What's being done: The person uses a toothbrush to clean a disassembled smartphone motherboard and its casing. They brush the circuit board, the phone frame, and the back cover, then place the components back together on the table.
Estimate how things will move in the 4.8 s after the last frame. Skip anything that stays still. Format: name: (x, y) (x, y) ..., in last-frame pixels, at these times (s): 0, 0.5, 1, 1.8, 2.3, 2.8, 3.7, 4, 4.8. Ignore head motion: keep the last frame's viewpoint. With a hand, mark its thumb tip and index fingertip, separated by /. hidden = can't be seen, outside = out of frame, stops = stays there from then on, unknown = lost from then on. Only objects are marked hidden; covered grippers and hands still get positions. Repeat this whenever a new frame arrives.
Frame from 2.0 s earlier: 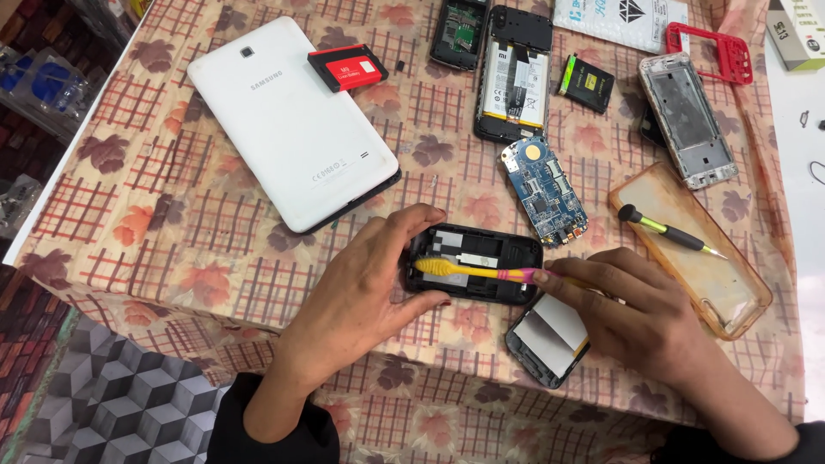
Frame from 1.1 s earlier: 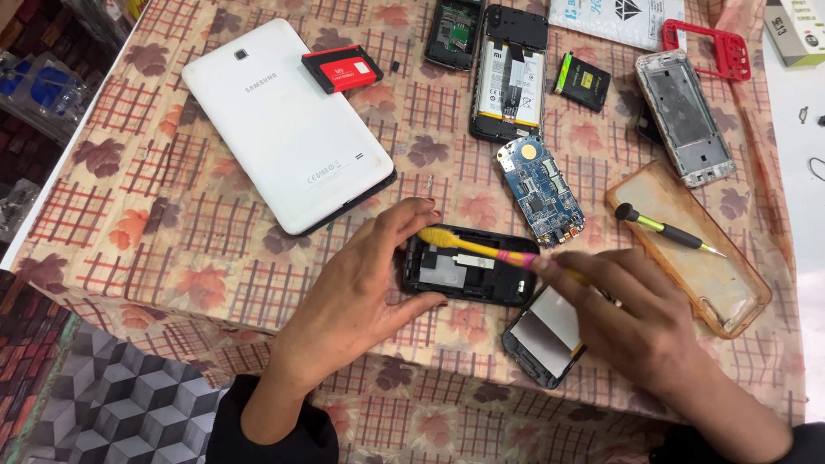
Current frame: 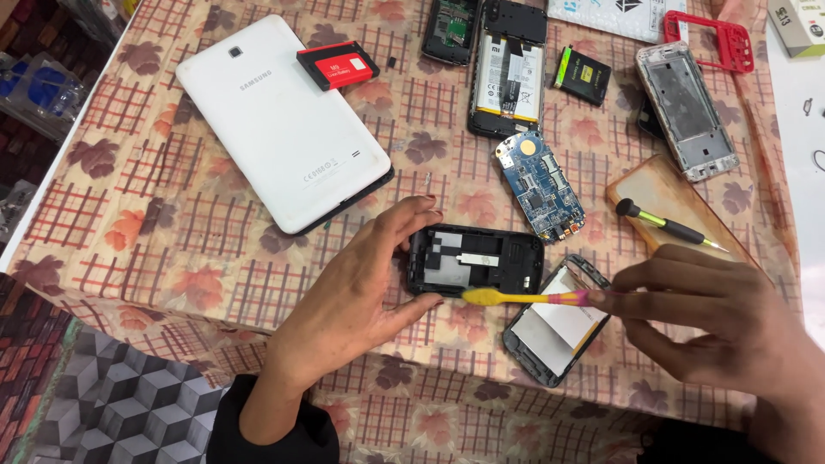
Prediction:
yellow and pink toothbrush: (572, 298) (572, 294) (520, 290) (509, 295) (520, 262) (536, 254) (624, 282) (628, 250) (604, 266)
black phone back casing: (474, 264) (476, 264) (475, 263) (474, 265) (474, 265) (474, 263) (477, 263) (479, 260) (414, 389)
left hand: (440, 305)/(419, 202) (440, 304)/(421, 203) (439, 305)/(420, 203) (436, 309)/(423, 213) (437, 306)/(424, 212) (439, 304)/(426, 214) (438, 303)/(429, 218) (439, 303)/(430, 220) (400, 237)/(386, 240)
right hand: (605, 312)/(592, 308) (637, 314)/(606, 295) (580, 316)/(560, 297) (565, 313)/(546, 304) (573, 293)/(552, 269) (583, 281)/(568, 268) (672, 309)/(672, 302) (665, 289)/(667, 287) (659, 282)/(644, 261)

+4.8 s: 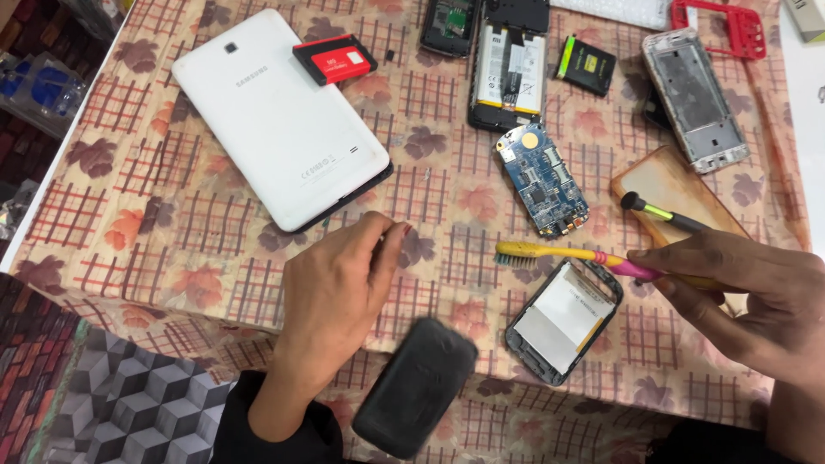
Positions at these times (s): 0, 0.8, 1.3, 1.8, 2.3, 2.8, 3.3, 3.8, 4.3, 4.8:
yellow and pink toothbrush: (608, 262) (569, 265) (568, 293) (570, 297) (560, 288) (560, 285) (576, 265) (593, 260) (583, 269) (567, 268)
black phone back casing: (415, 387) (402, 412) (418, 306) (424, 298) (425, 298) (424, 299) (424, 294) (428, 252) (421, 263) (437, 289)
left hand: (400, 234)/(386, 236) (456, 441)/(469, 411) (432, 356)/(463, 290) (438, 350)/(452, 258) (440, 350)/(448, 264) (437, 350)/(448, 271) (435, 347)/(446, 276) (440, 310)/(482, 288) (422, 356)/(450, 308) (425, 365)/(429, 216)
right hand: (665, 278)/(649, 256) (623, 291)/(597, 264) (633, 307)/(614, 286) (612, 299)/(601, 300) (606, 299)/(602, 280) (604, 299)/(601, 278) (619, 281)/(620, 268) (642, 279)/(632, 257) (636, 287)/(624, 263) (614, 292)/(597, 269)

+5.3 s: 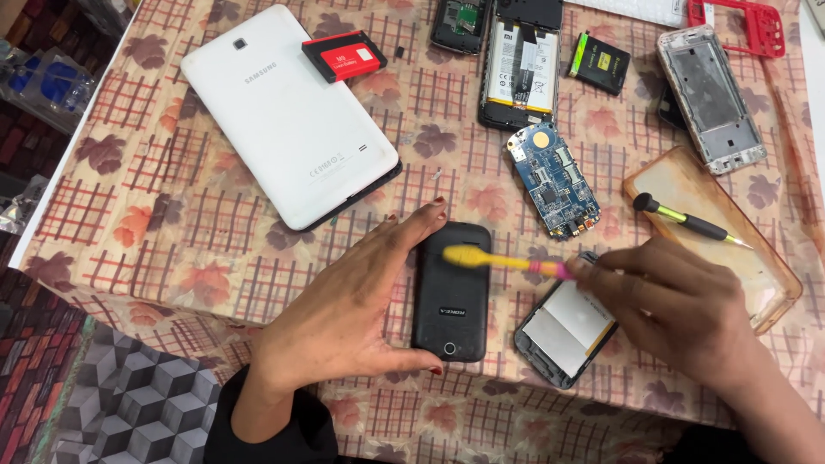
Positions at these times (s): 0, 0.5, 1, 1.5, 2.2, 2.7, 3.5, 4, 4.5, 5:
yellow and pink toothbrush: (547, 268) (543, 276) (561, 245) (573, 248) (603, 260) (595, 267) (593, 268) (591, 265) (587, 257) (590, 275)
black phone back casing: (452, 293) (467, 311) (478, 260) (438, 244) stops
left hand: (440, 370)/(428, 212) (446, 395)/(456, 229) (461, 303)/(465, 240) (385, 284)/(435, 250) (425, 284)/(433, 252) (425, 283)/(432, 251) (414, 283)/(430, 253) (417, 281)/(429, 254) (422, 282)/(430, 254) (424, 282)/(429, 254)
right hand: (590, 284)/(586, 269) (599, 299)/(591, 282) (608, 283)/(596, 258) (621, 272)/(613, 248) (655, 273)/(638, 262) (651, 281)/(629, 263) (649, 285)/(631, 260) (643, 283)/(632, 257) (640, 283)/(628, 256) (628, 286)/(631, 269)

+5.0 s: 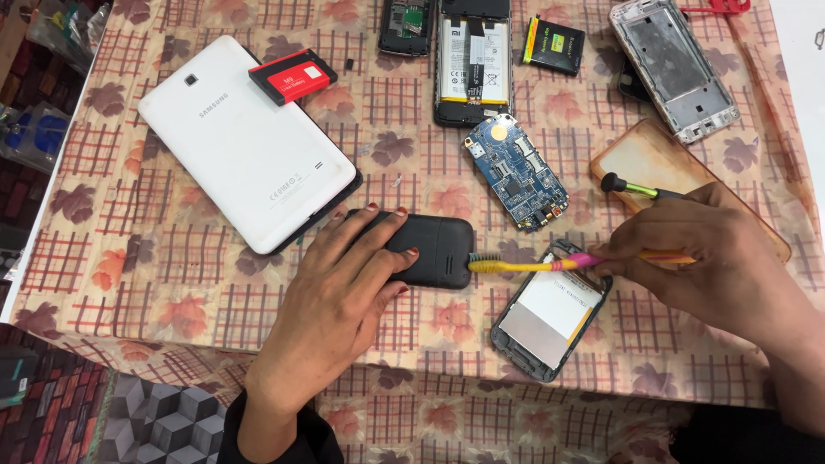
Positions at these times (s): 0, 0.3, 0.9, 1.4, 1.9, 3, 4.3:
yellow and pink toothbrush: (569, 263) (567, 260) (540, 274) (543, 272) (576, 267) (597, 264) (638, 253)
black phone back casing: (409, 249) (409, 248) (410, 248) (408, 248) (411, 250) (413, 251) (374, 248)
blue circuit board: (516, 173) (516, 173) (516, 173) (516, 173) (516, 173) (516, 173) (538, 186)
left hand: (399, 289)/(401, 260) (400, 289)/(402, 260) (401, 288)/(403, 260) (398, 287)/(402, 258) (405, 276)/(402, 242) (405, 287)/(400, 240) (489, 170)/(508, 154)
right hand: (608, 270)/(608, 252) (608, 267)/(606, 246) (593, 282)/(580, 266) (585, 278)/(574, 267) (618, 273)/(612, 251) (631, 275)/(614, 262) (708, 278)/(664, 253)

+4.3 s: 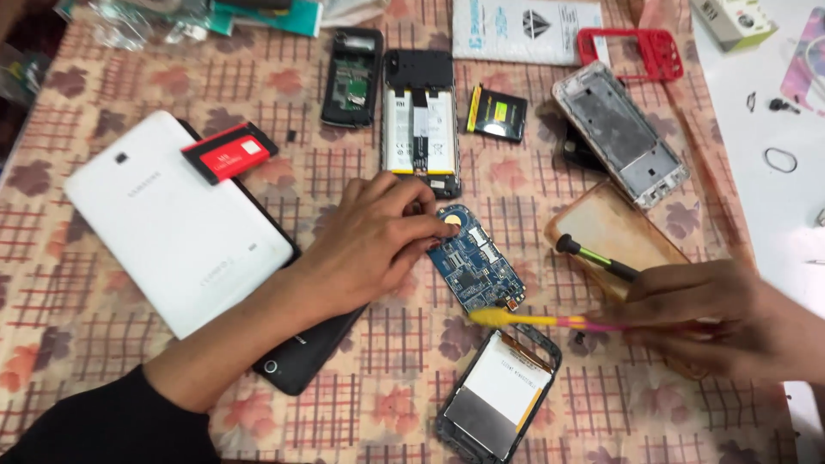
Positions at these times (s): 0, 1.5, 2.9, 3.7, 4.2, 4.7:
yellow and pink toothbrush: (577, 322) (574, 333) (578, 299) (597, 304) (573, 310) (600, 391)
blue circuit board: (474, 264) (440, 275) (446, 306) (449, 311) (431, 351) (436, 372)
phone front frame with silver screen backing: (498, 393) (538, 336) (561, 312) stops
left hand: (427, 249)/(445, 232) (447, 267)/(430, 263) (443, 348)/(457, 277) (408, 328)/(447, 248) (377, 322)/(447, 287) (389, 358)/(453, 313)
right hand: (642, 347)/(600, 323) (616, 321)/(600, 301) (622, 300)/(613, 280) (667, 312)/(649, 303) (639, 314)/(608, 302) (654, 361)/(628, 354)

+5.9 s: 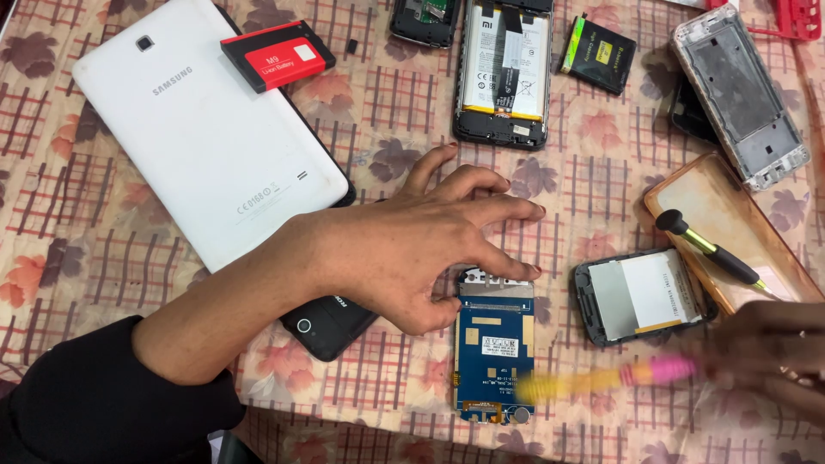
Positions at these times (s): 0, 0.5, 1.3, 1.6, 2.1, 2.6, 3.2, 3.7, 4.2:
yellow and pink toothbrush: (644, 372) (624, 326) (612, 301) (630, 323) outside (747, 150) (773, 194) (747, 191) (742, 192)
blue circuit board: (495, 344) (497, 344) (529, 342) (555, 323) (581, 324) (606, 235) (612, 232) (627, 247) (632, 260)
left hand: (438, 310)/(526, 285) (438, 326)/(526, 281) (486, 366)/(535, 254) (518, 352)/(519, 233) (530, 304)/(524, 273) (541, 283)/(569, 224) (542, 299)/(572, 251) (540, 322)/(564, 279) (542, 312)/(590, 271)
right hand: (725, 393)/(699, 364) (709, 379)/(698, 360) (681, 368)/(664, 349) (701, 367)/(691, 333) outside (677, 259)/(664, 214) (600, 300)/(666, 250) (595, 306)/(639, 230) (594, 309)/(629, 253)

